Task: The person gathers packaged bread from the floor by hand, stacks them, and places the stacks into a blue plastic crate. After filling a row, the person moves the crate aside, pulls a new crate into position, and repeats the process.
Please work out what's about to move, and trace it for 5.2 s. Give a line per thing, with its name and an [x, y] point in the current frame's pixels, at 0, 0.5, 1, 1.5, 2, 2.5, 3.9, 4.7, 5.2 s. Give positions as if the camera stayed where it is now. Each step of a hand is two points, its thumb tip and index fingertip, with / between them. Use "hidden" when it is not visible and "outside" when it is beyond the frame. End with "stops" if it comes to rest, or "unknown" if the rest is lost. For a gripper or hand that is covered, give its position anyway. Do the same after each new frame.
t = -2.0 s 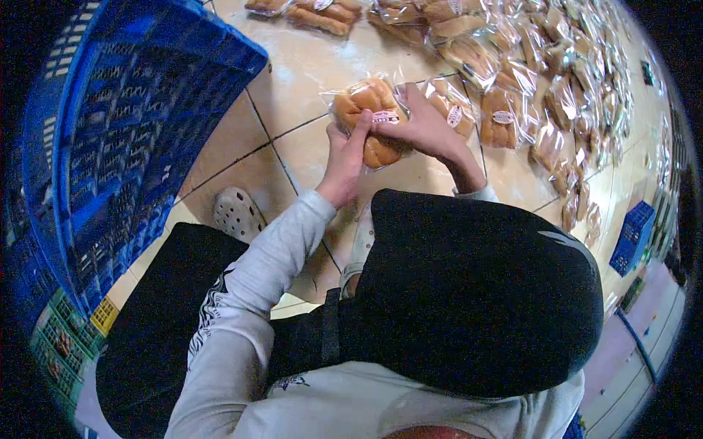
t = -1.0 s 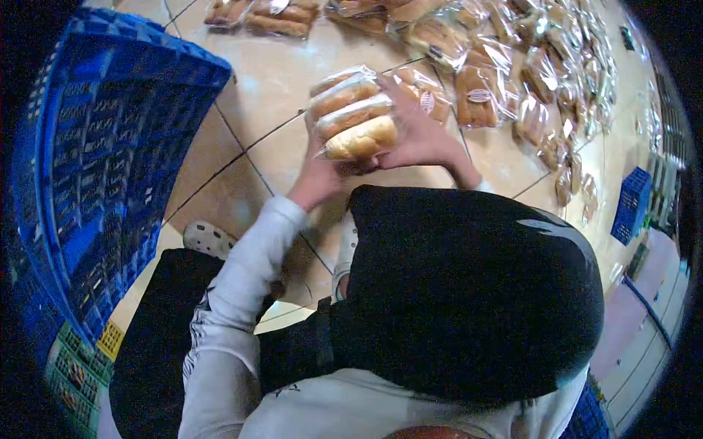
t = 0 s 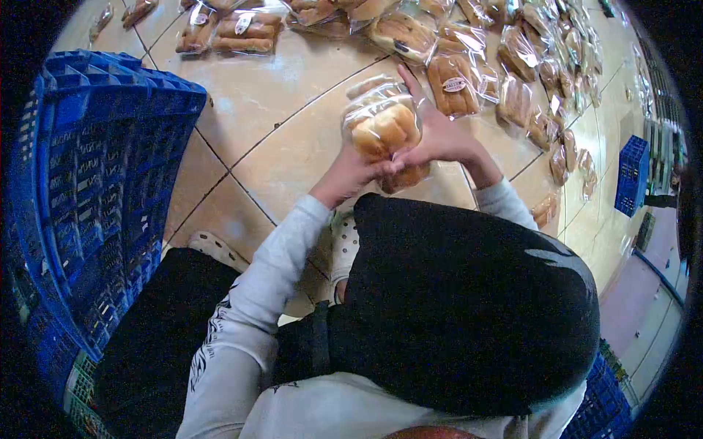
stack of packaged bread: [382, 123] [338, 123] [361, 116] hidden hidden [43, 259] [66, 248] [52, 280] [52, 280]
left hand: [397, 166]/[386, 122] [327, 163]/[293, 81] [338, 156]/[321, 79] unknown
right hand: [394, 162]/[404, 67] [342, 169]/[360, 68] [346, 168]/[361, 86] [285, 97]/outside unknown

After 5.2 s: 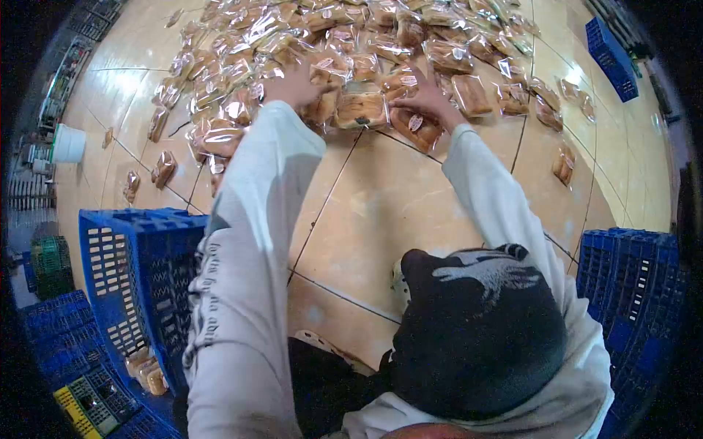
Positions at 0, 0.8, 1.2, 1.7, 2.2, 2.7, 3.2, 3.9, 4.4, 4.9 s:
stack of packaged bread: [416, 126] [423, 201] [427, 199] [401, 192] [403, 207] [373, 215] [369, 226] [448, 174] [458, 189] [439, 213]
left hand: [332, 87]/[304, 58] [350, 218]/[314, 179] [338, 207]/[314, 201] [363, 176]/[364, 167] [366, 194]/[371, 191] [391, 245]/[360, 199] [381, 254]/[342, 200] [445, 161]/[424, 156] [463, 175]/[427, 169] [445, 199]/[410, 204]
right hand: [390, 105]/[407, 58] [407, 197]/[395, 149] [429, 215]/[433, 186] [424, 186]/[413, 175] [429, 197]/[412, 194] [375, 243]/[384, 180] [375, 258]/[376, 189] [446, 173]/[449, 153] [464, 181]/[454, 176] [438, 212]/[435, 194]

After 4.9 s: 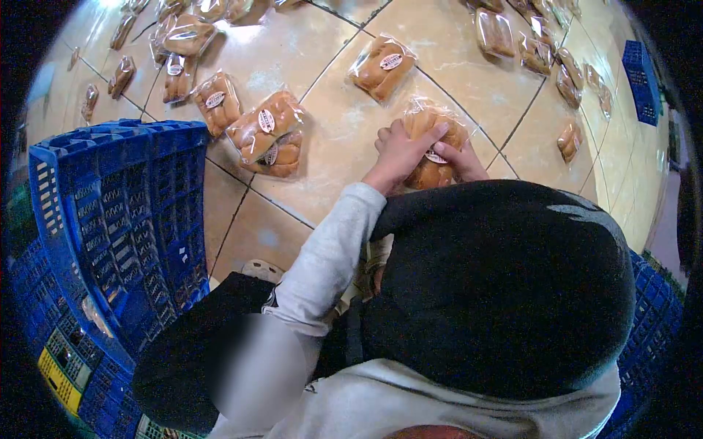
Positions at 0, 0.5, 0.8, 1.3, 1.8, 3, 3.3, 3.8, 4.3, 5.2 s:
stack of packaged bread: [433, 145] [400, 60] [397, 63] [378, 113] [373, 125] hidden [98, 383] [121, 344] [125, 339] [126, 335]
left hand: [445, 129]/[398, 126] [409, 16]/[413, 42] [399, 15]/[416, 39] [380, 117]/[352, 90] [369, 188]/[335, 87] unknown
right hand: [434, 143]/[432, 122] [420, 34]/[399, 42] [414, 43]/[395, 50] [381, 126]/[375, 94] [384, 167]/[395, 88] unknown

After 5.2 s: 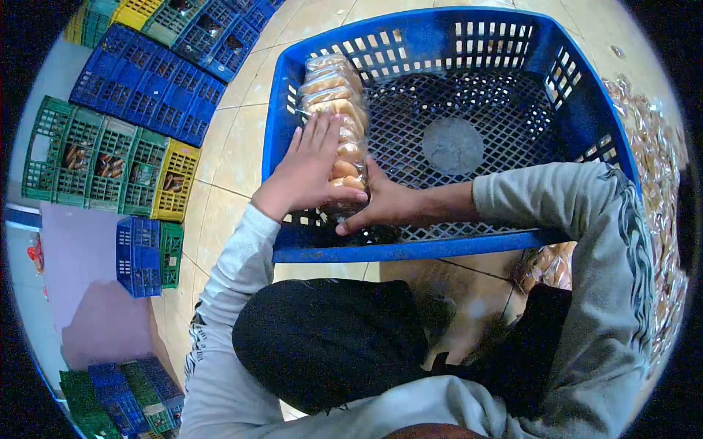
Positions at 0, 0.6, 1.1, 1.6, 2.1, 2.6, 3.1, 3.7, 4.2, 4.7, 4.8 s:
stack of packaged bread: [345, 159] [347, 165] [347, 168] [345, 170] [349, 171] [354, 173] [362, 182] stops
stack of packaged bread: [546, 268] [546, 268] [546, 268] [546, 268] [546, 268] [546, 268] [546, 268] [550, 276] [537, 265] [571, 272] [581, 278]
left hand: [358, 193]/[337, 113] [363, 189]/[337, 111] [362, 188]/[340, 111] [344, 206]/[353, 119] [354, 197]/[366, 124] [351, 197]/[365, 128] [351, 192]/[363, 129] [350, 191]/[356, 129] stops
right hand: [344, 230]/[357, 155] [340, 82]/[338, 81] [343, 60]/[326, 75] [478, 197]/[480, 194] [484, 222]/[478, 189] [484, 213]/[483, 185] [659, 182]/[658, 162] [560, 293]/[567, 276] [532, 273]/[532, 271] [558, 286]/[584, 269] [568, 290]/[598, 274]

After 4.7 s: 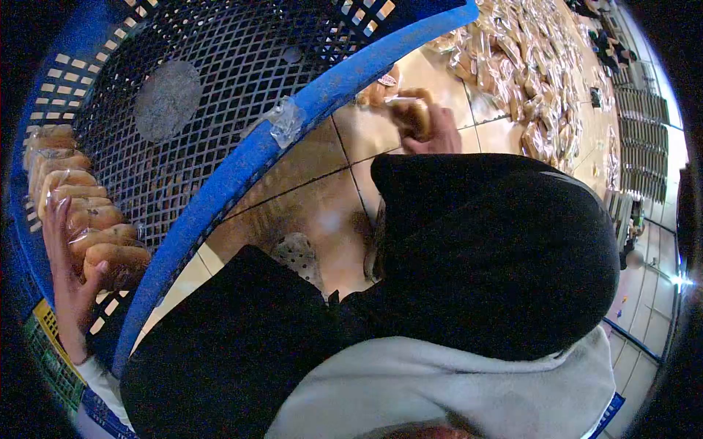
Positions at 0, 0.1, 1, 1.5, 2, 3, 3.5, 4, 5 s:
stack of packaged bread: [102, 236] [104, 234] [101, 232] [87, 213] stops
stack of packaged bread: [410, 115] [429, 113] [387, 93] [423, 103] [410, 100] [385, 113] [343, 145] [395, 124] [397, 118]
bread pack with oval label: hidden hidden hidden hidden [417, 16] [417, 16] [401, 16] [444, 89] [460, 86]
left hand: [97, 260]/[63, 204] [96, 259]/[62, 203] [98, 260]/[63, 201] [47, 264]/[25, 214] [410, 264]/[370, 237] [419, 119]/[400, 82] [385, 155]/[375, 119] [461, 146]/[429, 87] [439, 105]/[424, 92]
right hand: [402, 139]/[424, 104] [420, 134]/[448, 99] [386, 65]/[376, 68] [431, 116]/[447, 88] [436, 113]/[457, 68] [424, 121]/[415, 78] [366, 60]/[353, 19] [428, 135]/[427, 88] [475, 86]/[471, 95]

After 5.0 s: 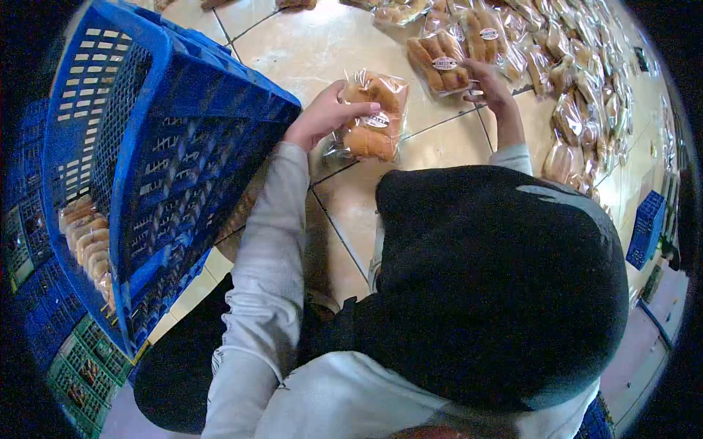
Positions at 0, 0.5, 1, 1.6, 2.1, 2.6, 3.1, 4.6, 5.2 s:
stack of packaged bread: [372, 116] [366, 113] [368, 117] [366, 111] [376, 130] [369, 120] [374, 121] [369, 116] [373, 132]
bread pack with oval label: [439, 61] [442, 99] hidden hidden hidden hidden hidden hidden hidden
left hand: [378, 106]/[370, 88] [367, 105]/[352, 94] [345, 97]/[349, 97] [377, 175]/[323, 89] [378, 188]/[333, 98] [348, 144]/[324, 76] [376, 129]/[348, 75] [328, 124]/[339, 93] [333, 152]/[337, 107]
right hand: [456, 57]/[459, 70] [447, 104]/[436, 108] [377, 111]/[371, 101] [376, 171]/[363, 114] [383, 154]/[370, 120] [402, 91]/[363, 100] [399, 95]/[359, 106] [370, 176]/[390, 101] [386, 180]/[398, 115]

